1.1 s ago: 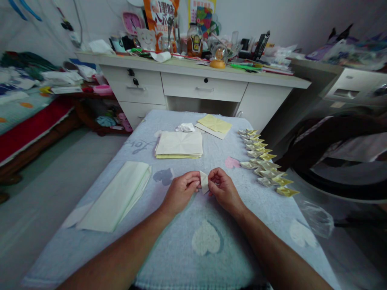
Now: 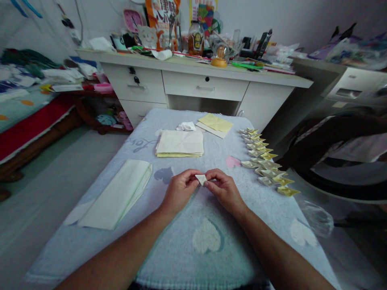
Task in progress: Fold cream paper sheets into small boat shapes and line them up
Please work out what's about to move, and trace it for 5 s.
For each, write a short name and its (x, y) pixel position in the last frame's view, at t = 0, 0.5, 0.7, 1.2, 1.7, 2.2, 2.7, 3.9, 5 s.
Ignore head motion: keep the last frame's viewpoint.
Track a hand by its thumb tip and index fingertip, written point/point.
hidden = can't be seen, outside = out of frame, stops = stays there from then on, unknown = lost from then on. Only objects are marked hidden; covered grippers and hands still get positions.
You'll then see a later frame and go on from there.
left hand: (199, 181)/(203, 175) (199, 181)/(203, 172) (200, 179)/(200, 177) (202, 180)/(202, 180) (203, 183)/(203, 180) (203, 185)/(203, 180) (203, 183)/(203, 179) (202, 183)/(205, 182) (198, 183)/(205, 183)
right hand: (205, 183)/(205, 181) (204, 184)/(202, 181) (207, 181)/(206, 181) (208, 183)/(204, 181) (209, 183)/(206, 183) (209, 182)/(205, 180) (209, 182)/(205, 180) (210, 181)/(205, 181) (208, 182)/(210, 174)

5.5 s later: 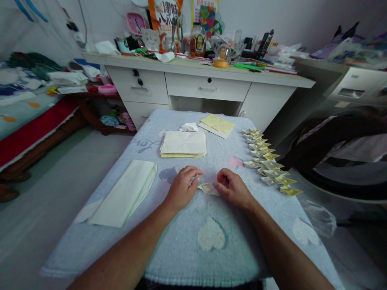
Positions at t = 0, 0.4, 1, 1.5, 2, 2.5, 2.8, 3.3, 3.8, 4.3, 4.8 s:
small folded paper boat: (207, 188) (208, 185) (210, 181) (262, 150) (263, 153) (261, 153) stops
right hand: (215, 184)/(218, 183) (217, 190)/(218, 187) (223, 184)/(219, 186) (274, 154)/(269, 154) (275, 153)/(271, 153) (270, 150)/(266, 150) (263, 153)/(263, 153) (261, 154)/(261, 155) (251, 152)/(247, 153) (200, 156)/(198, 144) (200, 149)/(199, 153)

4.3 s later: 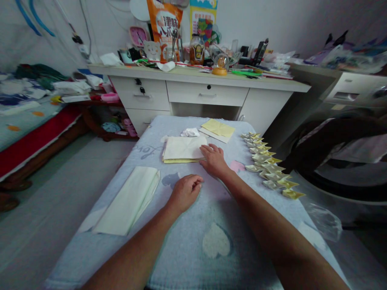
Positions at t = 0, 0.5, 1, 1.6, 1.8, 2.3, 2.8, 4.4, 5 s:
creased cream paper sheet: (185, 147) (186, 146) (195, 156) (208, 173) (209, 171) (215, 161) (215, 190) (213, 180) (211, 181)
left hand: (199, 186)/(204, 184) (200, 186)/(205, 185) (196, 179)/(187, 158) (195, 177)/(193, 163) (197, 179)/(196, 165) (196, 177)/(191, 162) (197, 184)/(199, 188) (200, 187)/(194, 192) (199, 188)/(193, 178)
right hand: (202, 161)/(200, 149) (202, 154)/(201, 158) (211, 167)/(209, 167) (226, 168)/(225, 161) (226, 172)/(227, 159) (227, 175)/(227, 171) (224, 190)/(223, 185) (221, 185)/(226, 187) (218, 182)/(216, 167)

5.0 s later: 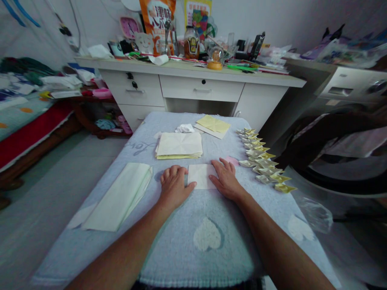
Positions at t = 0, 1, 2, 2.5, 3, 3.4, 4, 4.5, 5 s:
creased cream paper sheet: (204, 176) (207, 171) (207, 184) (205, 188) (205, 188) (205, 190) (205, 190) (204, 190) (201, 191)
left hand: (193, 183)/(187, 174) (199, 178)/(197, 174) (199, 177)/(198, 175) (198, 176)/(199, 181) (198, 176)/(199, 181) (198, 177)/(195, 185) (197, 176)/(195, 185) (197, 176)/(193, 186) (194, 178)/(190, 164)
right hand: (212, 177)/(211, 163) (214, 169)/(216, 172) (213, 170)/(209, 171) (212, 171)/(211, 176) (213, 170)/(213, 178) (213, 170)/(214, 179) (213, 170)/(214, 179) (213, 170)/(214, 179) (209, 173)/(210, 179)

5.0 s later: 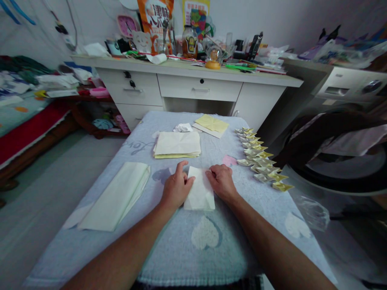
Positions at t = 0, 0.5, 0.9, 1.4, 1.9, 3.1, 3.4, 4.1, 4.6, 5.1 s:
left hand: (192, 177)/(188, 164) (193, 182)/(198, 178) (202, 194)/(205, 178) (201, 194)/(204, 176) (202, 196)/(200, 183) (189, 194)/(192, 191) (190, 184)/(191, 186) (189, 190)/(193, 172) (188, 206)/(193, 178) (177, 216)/(189, 205)
right hand: (207, 172)/(209, 178) (208, 174)/(210, 174) (210, 173)/(213, 167) (208, 178)/(203, 177) stops

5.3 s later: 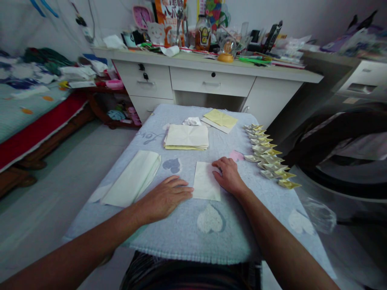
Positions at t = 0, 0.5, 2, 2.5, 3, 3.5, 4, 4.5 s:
creased cream paper sheet: (207, 181) (206, 181) (207, 168) (209, 167) (211, 166) (212, 162) (211, 172) (210, 170)
left hand: (183, 198)/(194, 199) (196, 175)/(199, 161) (200, 164)/(200, 160) (198, 164)/(200, 165) (199, 167)/(200, 159) (203, 179)/(207, 158) (199, 179)/(207, 170) (198, 180)/(204, 179)
right hand: (214, 172)/(212, 165) (216, 169)/(217, 166) (217, 165)/(220, 152) (219, 163)/(220, 163) (221, 170)/(218, 159) (220, 180)/(211, 170) (217, 190)/(211, 185) (216, 186)/(216, 188)

